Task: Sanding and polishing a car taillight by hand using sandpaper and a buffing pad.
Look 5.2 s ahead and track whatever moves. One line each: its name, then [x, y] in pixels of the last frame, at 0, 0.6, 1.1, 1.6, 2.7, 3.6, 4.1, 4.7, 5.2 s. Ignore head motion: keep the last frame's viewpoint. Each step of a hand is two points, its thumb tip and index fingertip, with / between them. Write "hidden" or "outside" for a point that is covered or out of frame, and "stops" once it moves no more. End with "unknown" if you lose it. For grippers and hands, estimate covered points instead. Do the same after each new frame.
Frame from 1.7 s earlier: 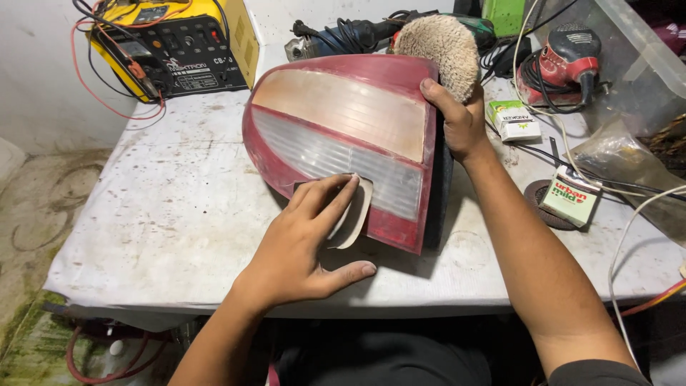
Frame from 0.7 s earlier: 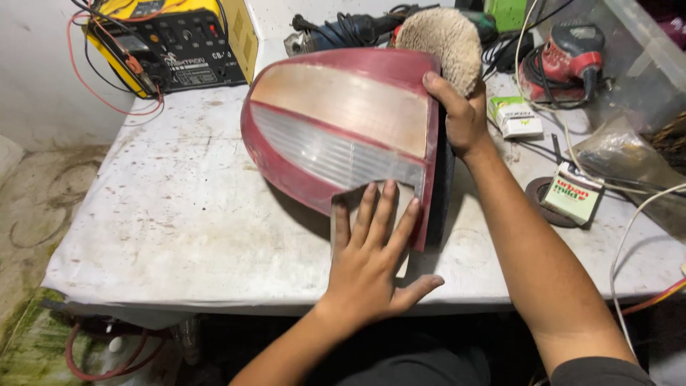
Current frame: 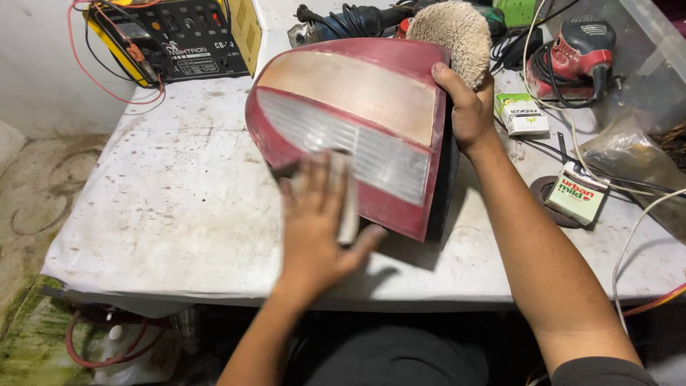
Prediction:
piece of sandpaper: [322, 195] [357, 205] [394, 232] [409, 238] [360, 228] [353, 219] [332, 198] [294, 173] [326, 198]
left hand: [381, 229]/[343, 161] [422, 257]/[391, 172] [444, 287]/[427, 208] [457, 301]/[447, 221] [402, 272]/[389, 205] [400, 263]/[387, 195] [386, 239]/[354, 168] [354, 207]/[313, 145] [388, 241]/[346, 168]

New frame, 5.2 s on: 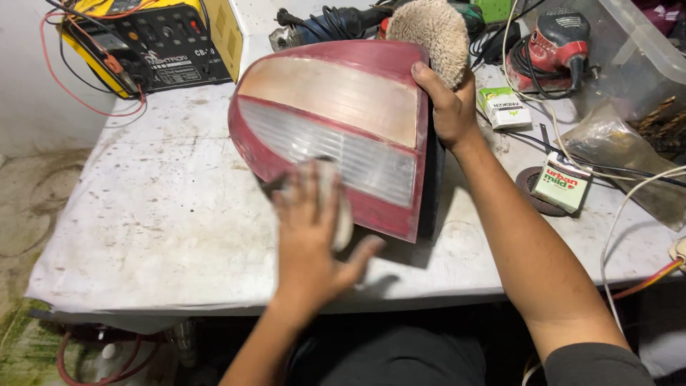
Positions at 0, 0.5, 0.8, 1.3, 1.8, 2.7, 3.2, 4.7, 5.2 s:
piece of sandpaper: [315, 202] [325, 202] [333, 211] [302, 194] [292, 191] [360, 238] [387, 245] [398, 235] [339, 204]
left hand: [380, 241]/[333, 171] [391, 249]/[355, 173] [390, 250]/[349, 176] [362, 227]/[324, 164] [352, 222]/[316, 162] [395, 282]/[393, 214] [397, 304]/[421, 233] [418, 286]/[437, 227] [357, 267]/[375, 186]
right hand: [417, 66]/[412, 59] [417, 67]/[409, 59] [416, 67]/[411, 63] [416, 67]/[409, 52] [418, 65]/[414, 49] [417, 64]/[411, 50] [414, 66]/[406, 53] [421, 58]/[416, 63] [426, 60]/[436, 54]

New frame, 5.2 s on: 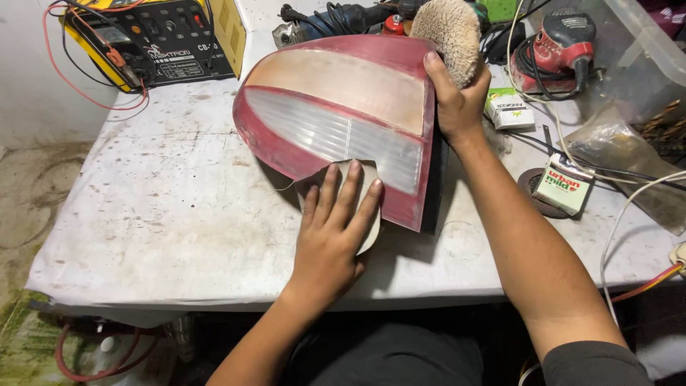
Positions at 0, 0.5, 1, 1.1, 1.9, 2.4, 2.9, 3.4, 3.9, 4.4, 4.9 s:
red, amber and clear car taillight: [341, 122] [353, 120] [354, 114] [354, 119] [346, 121] [350, 122] [345, 121] [349, 123] [354, 127] [355, 124] [354, 120]
piece of sandpaper: [341, 202] [359, 207] [386, 221] [353, 198] [307, 172] [324, 172] [355, 210] [365, 196] [337, 169] [321, 164] [388, 214]
round beige wool buffing pad: [447, 40] [462, 35] [463, 33] [460, 36] [450, 39] [462, 47] [453, 44] [458, 46] stops
left hand: [358, 265]/[378, 184] [369, 262]/[392, 188] [396, 275]/[416, 206] [384, 238]/[374, 175] [349, 196]/[322, 146] [369, 206]/[349, 153] [394, 253]/[386, 194] [391, 242]/[401, 193] [352, 215]/[370, 173] [343, 212]/[355, 163] [379, 268]/[415, 232]
right hand: [431, 59]/[441, 52] [430, 53]/[439, 33] [437, 45]/[445, 21] [435, 50]/[439, 32] [425, 55]/[422, 51] [434, 54]/[437, 45] [426, 56]/[425, 49] [432, 56]/[434, 44] [439, 60]/[439, 55] [441, 55]/[447, 47] [439, 55]/[436, 52]

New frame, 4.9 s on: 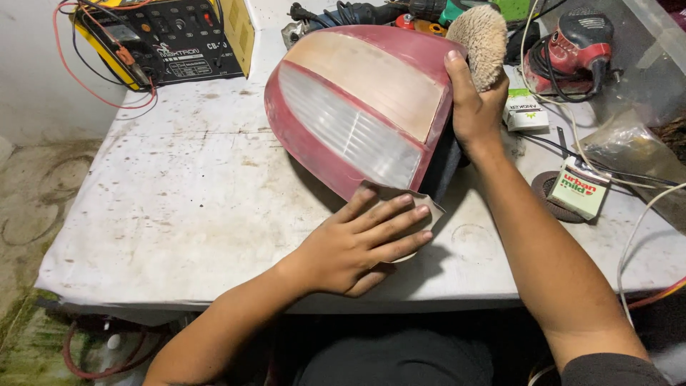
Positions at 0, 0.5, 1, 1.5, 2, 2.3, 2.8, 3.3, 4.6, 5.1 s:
piece of sandpaper: [400, 217] [350, 170] [349, 172] [322, 154] [312, 151] [324, 160] [355, 188] [345, 182] [380, 226] [339, 183]
left hand: [391, 272]/[428, 235] [365, 216]/[384, 173] [364, 217]/[384, 176] [347, 195]/[358, 150] [340, 191]/[345, 143] [350, 205]/[362, 158] [372, 252]/[392, 185] [385, 228]/[384, 173] [407, 272]/[421, 224] [378, 230]/[379, 177]

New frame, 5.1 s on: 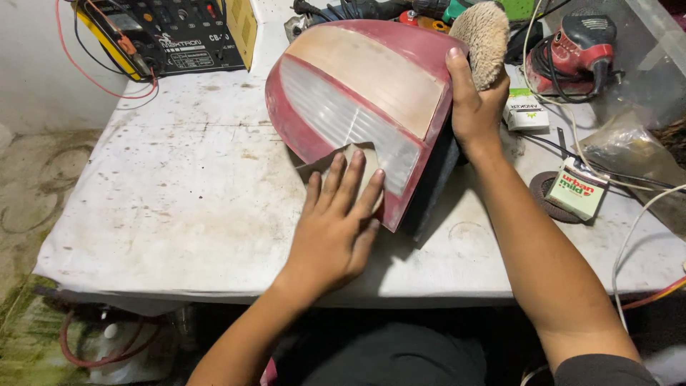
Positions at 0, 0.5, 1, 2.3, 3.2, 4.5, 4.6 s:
piece of sandpaper: [341, 177] [367, 207] [361, 207] [366, 215] [353, 199] [353, 195] [370, 209]
left hand: [378, 224]/[381, 171] [393, 250]/[408, 207] [387, 265]/[401, 204] [366, 279]/[401, 214] [372, 246]/[388, 195] [369, 260]/[393, 189] [377, 261]/[404, 201]

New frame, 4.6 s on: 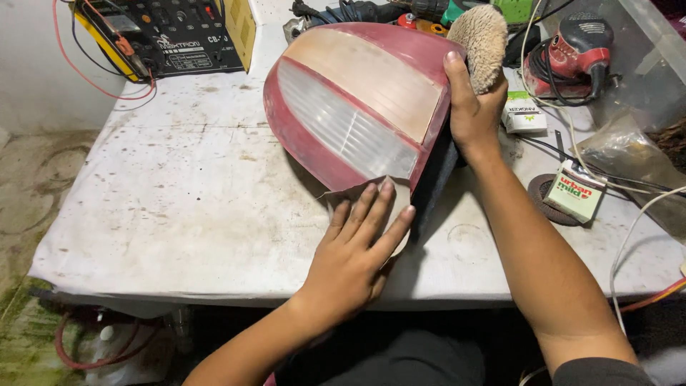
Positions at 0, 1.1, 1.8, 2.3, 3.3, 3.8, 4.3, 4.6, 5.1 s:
piece of sandpaper: [370, 211] [373, 210] [365, 196] [384, 209] [333, 180] [367, 216] [343, 204] [323, 188] [338, 203]
left hand: [376, 263]/[404, 204] [397, 264]/[415, 203] [392, 238]/[406, 191] [409, 252]/[424, 208] [364, 220]/[368, 171] [392, 261]/[407, 218] [374, 244]/[377, 199] [355, 230]/[352, 178] [371, 247]/[370, 193]

